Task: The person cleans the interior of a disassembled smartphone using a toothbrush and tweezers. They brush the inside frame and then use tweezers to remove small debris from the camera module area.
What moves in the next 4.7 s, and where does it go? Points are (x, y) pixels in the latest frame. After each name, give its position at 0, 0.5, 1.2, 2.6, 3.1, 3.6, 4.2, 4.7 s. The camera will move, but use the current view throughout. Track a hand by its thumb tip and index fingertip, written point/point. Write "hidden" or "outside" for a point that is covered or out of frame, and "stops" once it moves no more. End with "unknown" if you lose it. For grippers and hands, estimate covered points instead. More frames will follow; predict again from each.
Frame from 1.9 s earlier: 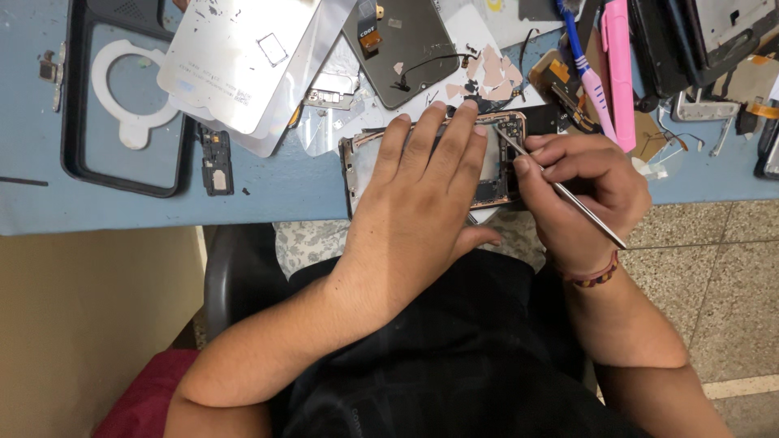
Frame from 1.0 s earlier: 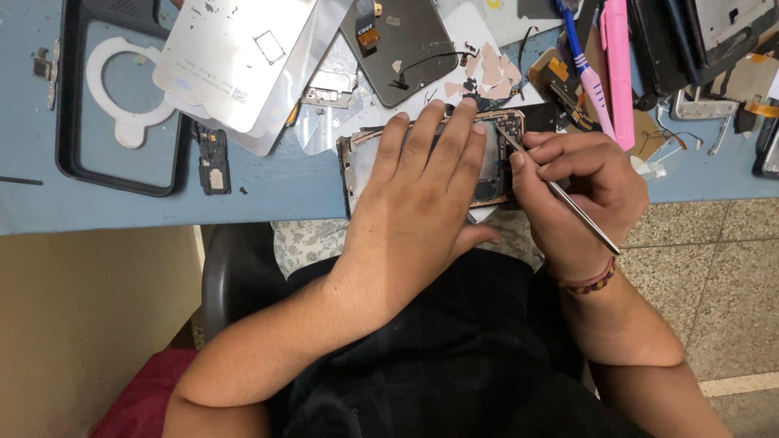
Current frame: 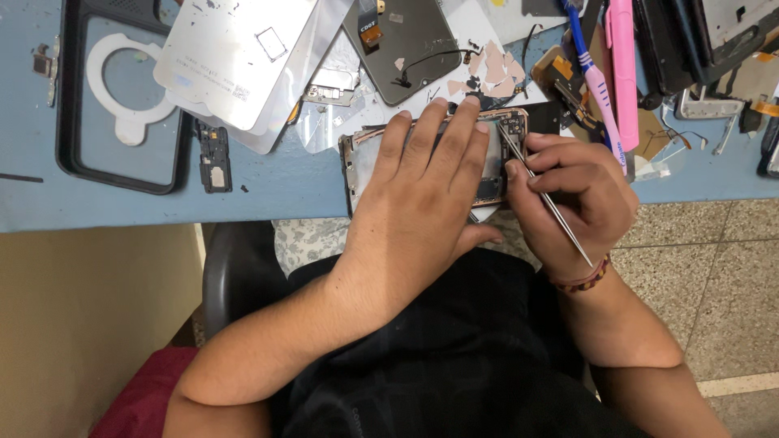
metal tweezers: (547, 198) (557, 190) (556, 192) (550, 193) (539, 196) (539, 197) (563, 188) (549, 196)
right hand: (508, 163)/(536, 181) (520, 155)/(549, 171) (520, 157)/(547, 175) (513, 160)/(543, 177) (506, 165)/(533, 183) (505, 164)/(531, 183) (525, 153)/(556, 169) (515, 166)/(543, 173)

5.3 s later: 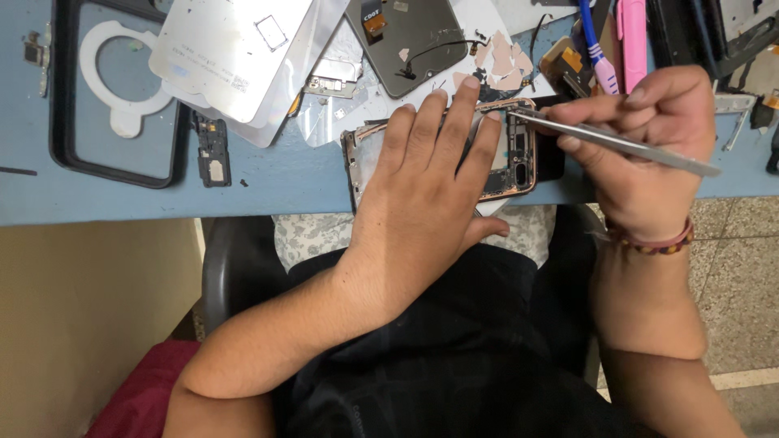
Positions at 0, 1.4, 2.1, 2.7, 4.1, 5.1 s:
metal tweezers: (613, 142) (631, 105) (626, 101) (622, 106) (644, 127) (640, 145)
left hand: (505, 236)/(487, 113) (503, 236)/(483, 115) (505, 235)/(487, 113) (502, 231)/(480, 117) (496, 225)/(479, 130) (489, 227)/(511, 126)
right hand: (574, 132)/(633, 99) (566, 105)/(612, 95) (562, 107)/(610, 90) (557, 117)/(605, 93) (576, 132)/(633, 109) (588, 149)/(631, 126)

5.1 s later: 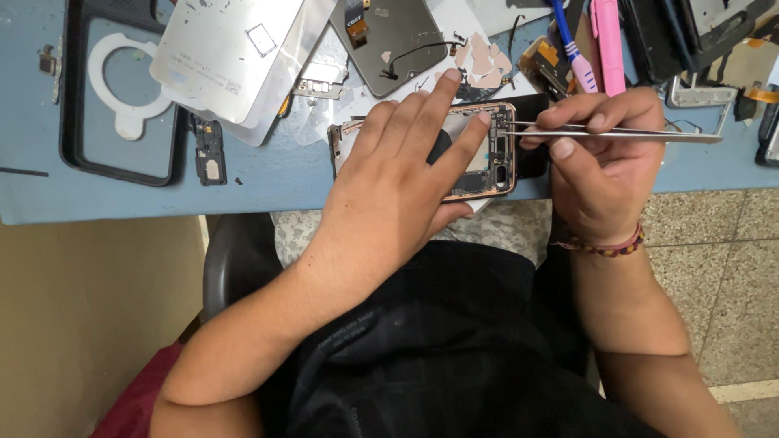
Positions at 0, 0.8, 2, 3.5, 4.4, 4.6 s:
metal tweezers: (612, 134) (602, 140) (548, 180) (574, 192) (581, 187) (582, 186)
left hand: (466, 220)/(479, 117) (477, 219)/(471, 113) (475, 213)/(465, 108) (478, 218)/(468, 110) (466, 220)/(479, 116) (465, 217)/(480, 110)
right hand: (561, 140)/(603, 116) (550, 141)/(587, 127) (507, 160)/(531, 167) (527, 180)/(558, 191) (540, 174)/(572, 184) (540, 172)/(571, 181)

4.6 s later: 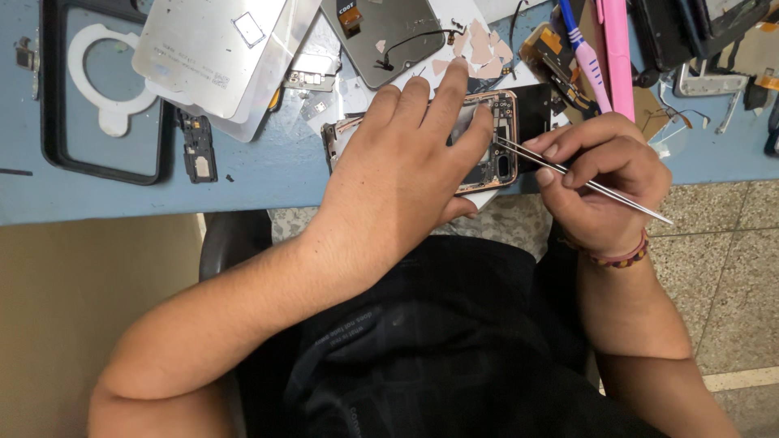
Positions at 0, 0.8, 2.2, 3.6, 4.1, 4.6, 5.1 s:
metal tweezers: (584, 181) (591, 175) (574, 187) (558, 205) (560, 194) (560, 193) (572, 194)
left hand: (464, 214)/(478, 102) (463, 212)/(469, 102) (460, 222)/(459, 157) (453, 215)/(453, 153) (454, 214)/(454, 154) (443, 200)/(458, 154) (444, 193)/(466, 157)
right hand: (541, 167)/(573, 176) (548, 161)/(580, 168) (532, 173)/(564, 179) (513, 187)/(532, 187) (516, 180)/(541, 191) (516, 178)/(546, 191) (527, 179)/(557, 191)

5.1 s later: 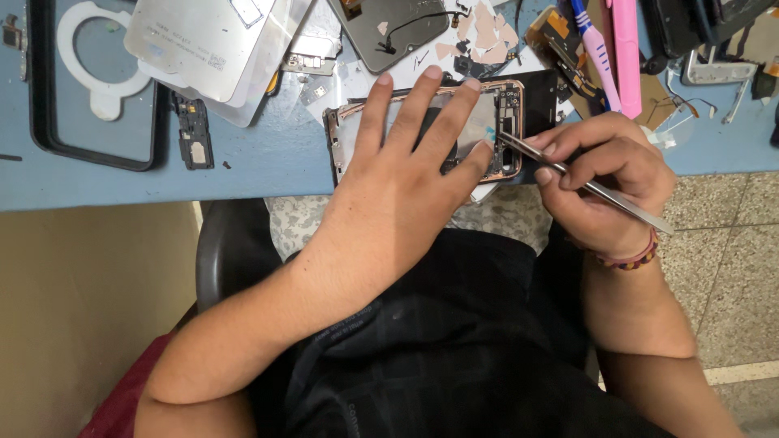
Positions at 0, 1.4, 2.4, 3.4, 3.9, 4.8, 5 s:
metal tweezers: (587, 184) (596, 182) (583, 183) (598, 173) (599, 170) (572, 170) (575, 173)
left hand: (455, 181)/(477, 144) (463, 201)/(463, 152) (456, 181)/(480, 146) (473, 185)/(484, 150) (478, 180)/(485, 148) (478, 180)/(494, 133) (479, 175)/(499, 126)
right hand: (540, 168)/(571, 180) (557, 161)/(592, 154) (540, 167)/(581, 160) (556, 154)/(592, 148) (554, 152)/(591, 142) (536, 146)/(568, 155) (539, 148)/(571, 157)

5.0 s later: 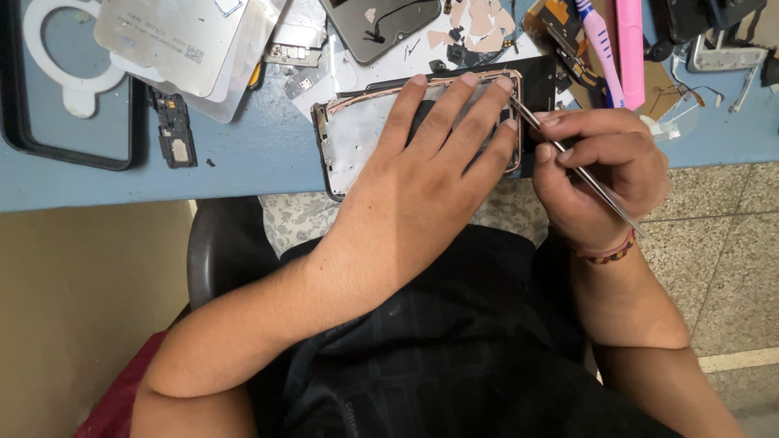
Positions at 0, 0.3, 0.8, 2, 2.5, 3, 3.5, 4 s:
metal tweezers: (576, 167) (594, 161) (578, 163) (563, 167) (565, 168) (586, 166) (610, 156) (601, 161)
left hand: (476, 170)/(497, 119) (479, 172)/(495, 121) (478, 168)/(494, 116) (485, 181)/(498, 106) (483, 175)/(495, 104) (474, 165)/(494, 104) (485, 204)/(488, 107) (483, 190)/(487, 105)
right hand: (539, 141)/(572, 150) (556, 131)/(591, 134) (541, 135)/(576, 138) (524, 139)/(552, 156) (526, 138)/(552, 155) (544, 138)/(580, 140) (572, 141)/(622, 119) (564, 142)/(640, 117)

